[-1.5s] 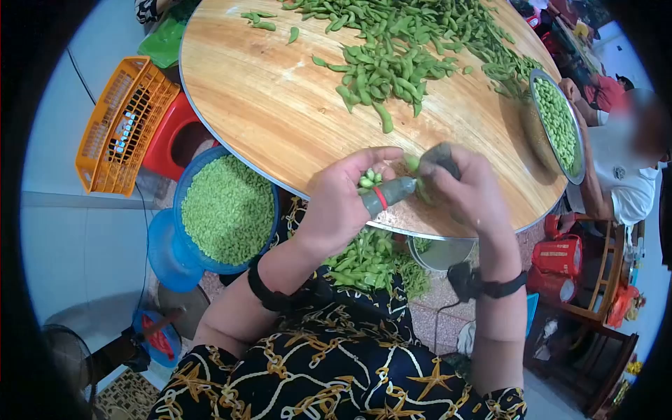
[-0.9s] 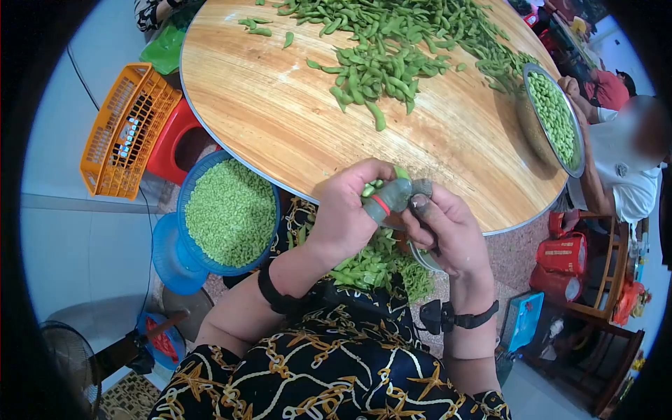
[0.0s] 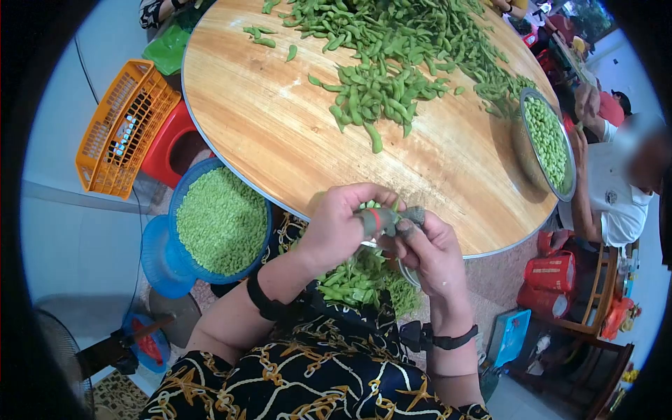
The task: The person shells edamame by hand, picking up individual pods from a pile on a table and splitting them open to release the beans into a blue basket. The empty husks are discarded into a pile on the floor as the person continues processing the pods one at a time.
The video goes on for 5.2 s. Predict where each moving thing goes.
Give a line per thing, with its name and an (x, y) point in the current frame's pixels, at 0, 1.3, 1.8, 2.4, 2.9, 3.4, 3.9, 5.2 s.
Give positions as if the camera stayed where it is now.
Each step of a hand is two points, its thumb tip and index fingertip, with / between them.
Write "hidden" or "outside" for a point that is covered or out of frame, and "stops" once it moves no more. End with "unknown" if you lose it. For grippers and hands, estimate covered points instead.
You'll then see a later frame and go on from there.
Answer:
green edamame pod: (395, 208) (405, 237) (395, 245) hidden hidden hidden hidden hidden
long green edamame pod: (374, 136) (374, 136) (374, 136) (374, 136) (380, 192) (386, 218) (400, 232) hidden
handful of shelled beans: (370, 206) hidden (370, 239) (308, 189) (331, 195) (354, 202) (372, 212) (376, 201)
left hand: (393, 216)/(398, 207) (387, 243)/(411, 226) (381, 245)/(394, 232) (316, 169)/(330, 170) (358, 188)/(377, 175) (389, 203)/(384, 199) (405, 221)/(399, 220) (398, 209)/(405, 174)
right hand: (402, 224)/(395, 225) (415, 247)/(413, 244) (406, 251)/(421, 256) (372, 254)/(383, 246) (389, 195)/(381, 201) (410, 223)/(391, 238) (414, 233)/(399, 242) (402, 181)/(398, 169)

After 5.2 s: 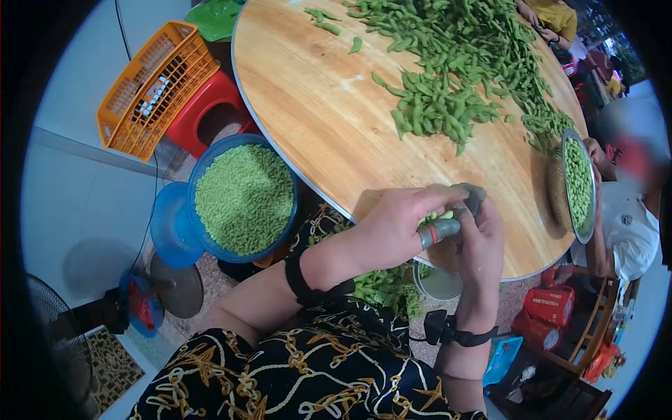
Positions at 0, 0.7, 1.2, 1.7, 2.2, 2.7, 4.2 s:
handful of shelled beans: (433, 217) (342, 212) hidden hidden hidden hidden hidden
bunch of edamame pods: (469, 108) (469, 108) (472, 107) (456, 172) stops
short edamame pod piece: hidden hidden (447, 234) (447, 234) (447, 234) (458, 218) hidden
left hand: (451, 229)/(465, 197) (361, 220)/(366, 214) (236, 145)/(229, 122) (427, 216)/(442, 187) (435, 216)/(446, 203) (460, 211)/(460, 210) (433, 190)/(443, 180)
right hand: (457, 202)/(454, 189) (449, 217)/(446, 205) (491, 118)/(494, 109) (487, 183)/(491, 169) (478, 206)/(489, 215) (476, 228)/(470, 233) (461, 202)/(463, 195)

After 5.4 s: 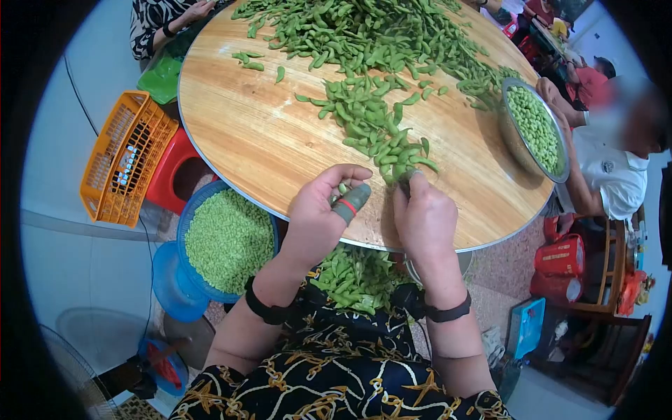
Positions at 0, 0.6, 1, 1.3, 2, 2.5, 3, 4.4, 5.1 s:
green edamame pod: (400, 176) (389, 201) (379, 213) (382, 232) hidden hidden hidden hidden hidden
short edamame pod piece: hidden hidden hidden (415, 202) (409, 202) (412, 220) hidden hidden hidden
long green edamame pod: hidden hidden (405, 176) (405, 176) (405, 176) (405, 176) (411, 169) (390, 208) (412, 201)
handful of shelled beans: (341, 190) hidden hidden hidden hidden hidden hidden hidden (380, 220)
left hand: (363, 195)/(369, 179) (380, 191)/(390, 177) (373, 198)/(366, 194) (381, 216)/(372, 212) (377, 255)/(401, 247) (405, 217)/(417, 212) (414, 253)/(406, 249) (406, 221)/(400, 214) (399, 219)/(408, 189)
right hand: (398, 190)/(410, 186) (394, 194)/(391, 201) (394, 213)/(386, 231) (393, 221)/(381, 227) (417, 213)/(429, 204) (412, 227)/(409, 224) (404, 193)/(424, 190) (411, 225)/(401, 236) (408, 214)/(415, 205)

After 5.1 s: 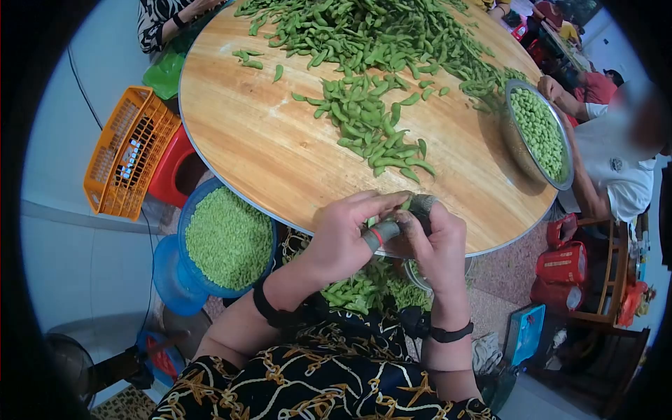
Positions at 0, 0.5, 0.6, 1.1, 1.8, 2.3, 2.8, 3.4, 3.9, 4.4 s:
long green edamame pod: (403, 205) (399, 219) (397, 223) (396, 241) (399, 244) (403, 255) hidden hidden hidden hidden
green edamame pod: (410, 174) (410, 174) (410, 174) (410, 174) (410, 174) (410, 174) (411, 176) (399, 201) (368, 220) (374, 215)
left hand: (390, 223)/(400, 192) (399, 223)/(407, 194) (406, 234)/(413, 200) (386, 221)/(390, 218) (385, 249)/(391, 234) (383, 235)/(393, 238) (385, 210)/(406, 183) (396, 203)/(400, 199) (371, 205)/(355, 206) (378, 210)/(362, 212)
right hand: (399, 218)/(407, 209) (416, 206)/(411, 205) (414, 211)/(408, 210) (421, 218)/(413, 220) (410, 221)/(407, 223) (418, 234)/(416, 239) (428, 196)/(437, 195) (406, 219)/(404, 213) (388, 229)/(373, 248) (388, 227)/(376, 239)

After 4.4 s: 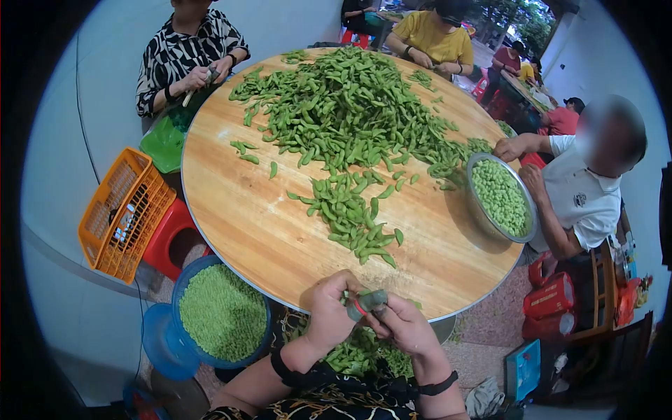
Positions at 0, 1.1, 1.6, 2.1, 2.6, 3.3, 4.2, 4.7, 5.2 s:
green edamame pod: (363, 296) (358, 270) (354, 317) (381, 303) hidden hidden hidden hidden hidden
curved green edamame pod: hidden hidden (374, 251) (374, 251) (379, 247) (388, 260) (383, 287) hidden hidden
handful of shelled beans: hidden (337, 279) (337, 300) (341, 294) (345, 288) hidden (355, 286) (347, 298) hidden
left hand: (366, 292)/(354, 295) (361, 276)/(355, 243) (370, 312)/(371, 298) (377, 285)/(380, 285) (370, 285)/(373, 274) (380, 268)/(381, 266) (378, 283)/(375, 284) (376, 306)/(366, 290) (293, 285)/(298, 270)
right hand: (375, 304)/(367, 314) (373, 262)/(366, 269) (374, 292)/(366, 294) (401, 286)/(397, 283) (394, 266)/(402, 264) (393, 276)/(389, 271) (398, 291)/(389, 306) (377, 304)/(372, 311) (363, 344)/(355, 340)

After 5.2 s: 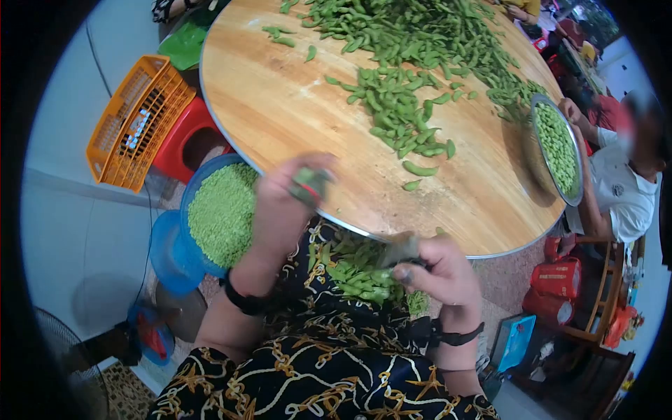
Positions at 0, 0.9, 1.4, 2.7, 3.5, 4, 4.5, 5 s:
curved green edamame pod: (419, 169) (409, 223) (411, 236) hidden hidden hidden hidden hidden
long green edamame pod: hidden (419, 167) (419, 167) (422, 204) (425, 202) (432, 189) (426, 167) (426, 173)
left hand: (320, 179)/(330, 160) (406, 217)/(405, 214) (418, 231)/(418, 232) (429, 228)/(435, 206) (431, 187)/(434, 189) (451, 159)/(460, 174) (433, 162)/(432, 147) (429, 168)/(436, 148)
right hand: (397, 271)/(388, 264) (421, 228)/(403, 232) (429, 233)/(416, 237) (454, 216)/(451, 208) (453, 210)/(432, 210) (451, 189)/(440, 202) (447, 178)/(440, 180) (450, 159)/(441, 160)

